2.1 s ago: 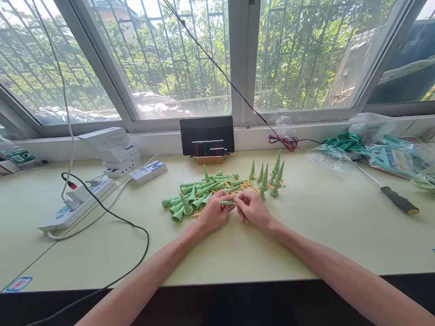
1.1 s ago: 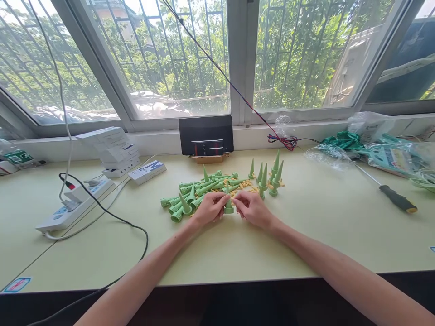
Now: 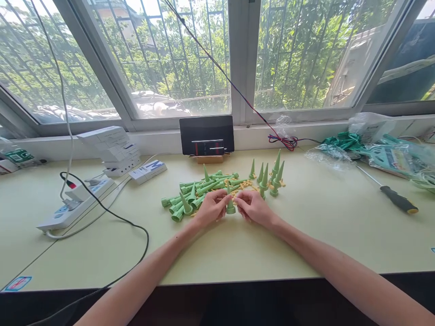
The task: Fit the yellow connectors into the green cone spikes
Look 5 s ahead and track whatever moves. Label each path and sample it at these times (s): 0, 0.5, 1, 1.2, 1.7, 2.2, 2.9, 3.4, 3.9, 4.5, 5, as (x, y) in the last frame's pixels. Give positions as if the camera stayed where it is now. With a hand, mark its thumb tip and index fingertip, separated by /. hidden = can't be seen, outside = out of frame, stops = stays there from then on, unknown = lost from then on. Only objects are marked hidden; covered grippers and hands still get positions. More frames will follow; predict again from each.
left hand: (234, 196)/(228, 204) (234, 197)/(229, 201) (234, 202)/(232, 203) (235, 199)/(230, 200) (235, 196)/(229, 200) (232, 192)/(232, 197) (233, 194)/(236, 195) (235, 195)/(236, 197) (235, 195)/(234, 199) (233, 193)/(234, 196) (236, 199)/(233, 194)
right hand: (233, 199)/(239, 207) (234, 200)/(239, 209) (233, 200)/(241, 207) (233, 199)/(240, 207) (234, 199)/(240, 208) (232, 200)/(234, 204) (233, 205)/(235, 209) (234, 203)/(238, 209) (234, 203)/(240, 211) (232, 203)/(235, 206) (240, 191)/(241, 198)

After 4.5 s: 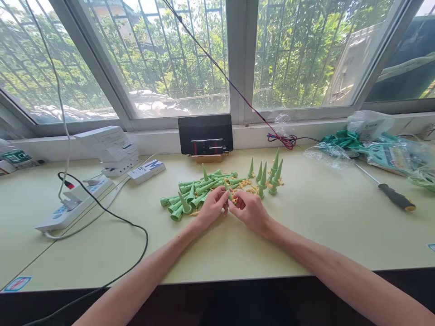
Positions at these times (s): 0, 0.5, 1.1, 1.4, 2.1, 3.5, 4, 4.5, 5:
green cone spike: (230, 197) (231, 210) stops
left hand: (232, 192)/(233, 195) (235, 199)/(232, 193) (228, 194)/(227, 191) (225, 194)/(226, 192) (227, 200)/(228, 201) (229, 192)/(230, 194) (232, 194)/(232, 196) stops
right hand: (231, 202)/(234, 205) (239, 190)/(240, 197) (238, 196)/(238, 200) (238, 195)/(244, 204) (236, 194)/(243, 206) (236, 194)/(235, 196) (235, 195)/(235, 196) (235, 196)/(234, 196) (232, 198)/(230, 198)

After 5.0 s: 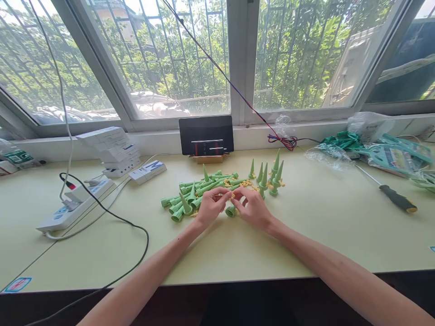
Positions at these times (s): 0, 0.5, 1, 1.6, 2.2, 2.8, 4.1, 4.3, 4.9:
green cone spike: (231, 210) (231, 210) (231, 210) (232, 210) (233, 207) (233, 207) (225, 184) stops
left hand: (233, 193)/(231, 196) (233, 192)/(231, 197) (232, 191)/(232, 198) (237, 204)/(237, 204) (238, 208)/(239, 206) (239, 208)/(239, 204) (229, 188)/(226, 187) stops
right hand: (232, 199)/(231, 199) (232, 197)/(230, 201) (235, 193)/(234, 199) (239, 191)/(238, 193) (239, 192)/(236, 193) (238, 192)/(236, 195) (236, 193)/(236, 195) stops

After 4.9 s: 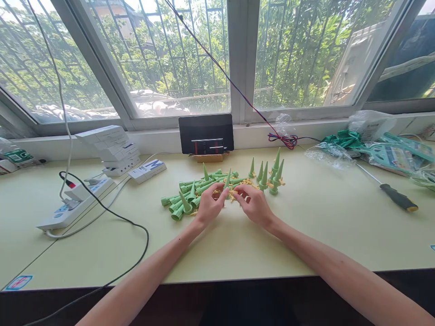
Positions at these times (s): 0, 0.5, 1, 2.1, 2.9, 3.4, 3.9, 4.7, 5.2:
right hand: (234, 193)/(234, 195) (234, 194)/(233, 196) (234, 194)/(233, 196) (234, 193)/(234, 198) (235, 190)/(239, 204) (236, 190)/(241, 202) (234, 191)/(241, 204) (233, 192)/(238, 210) (235, 190)/(241, 202)

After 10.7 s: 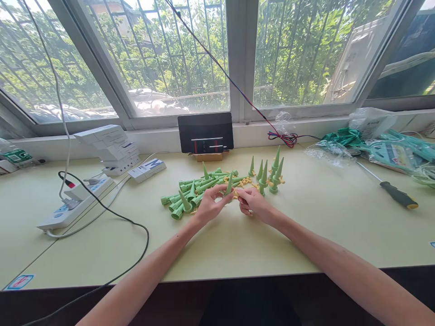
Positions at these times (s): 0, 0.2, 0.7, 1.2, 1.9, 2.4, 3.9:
green cone spike: (229, 187) (230, 188) (231, 195) (226, 188) (227, 189) (227, 188) (232, 196)
right hand: (234, 188)/(246, 202) (234, 189)/(246, 202) (235, 191)/(248, 199) (234, 192)/(237, 203) (236, 191)/(239, 202) stops

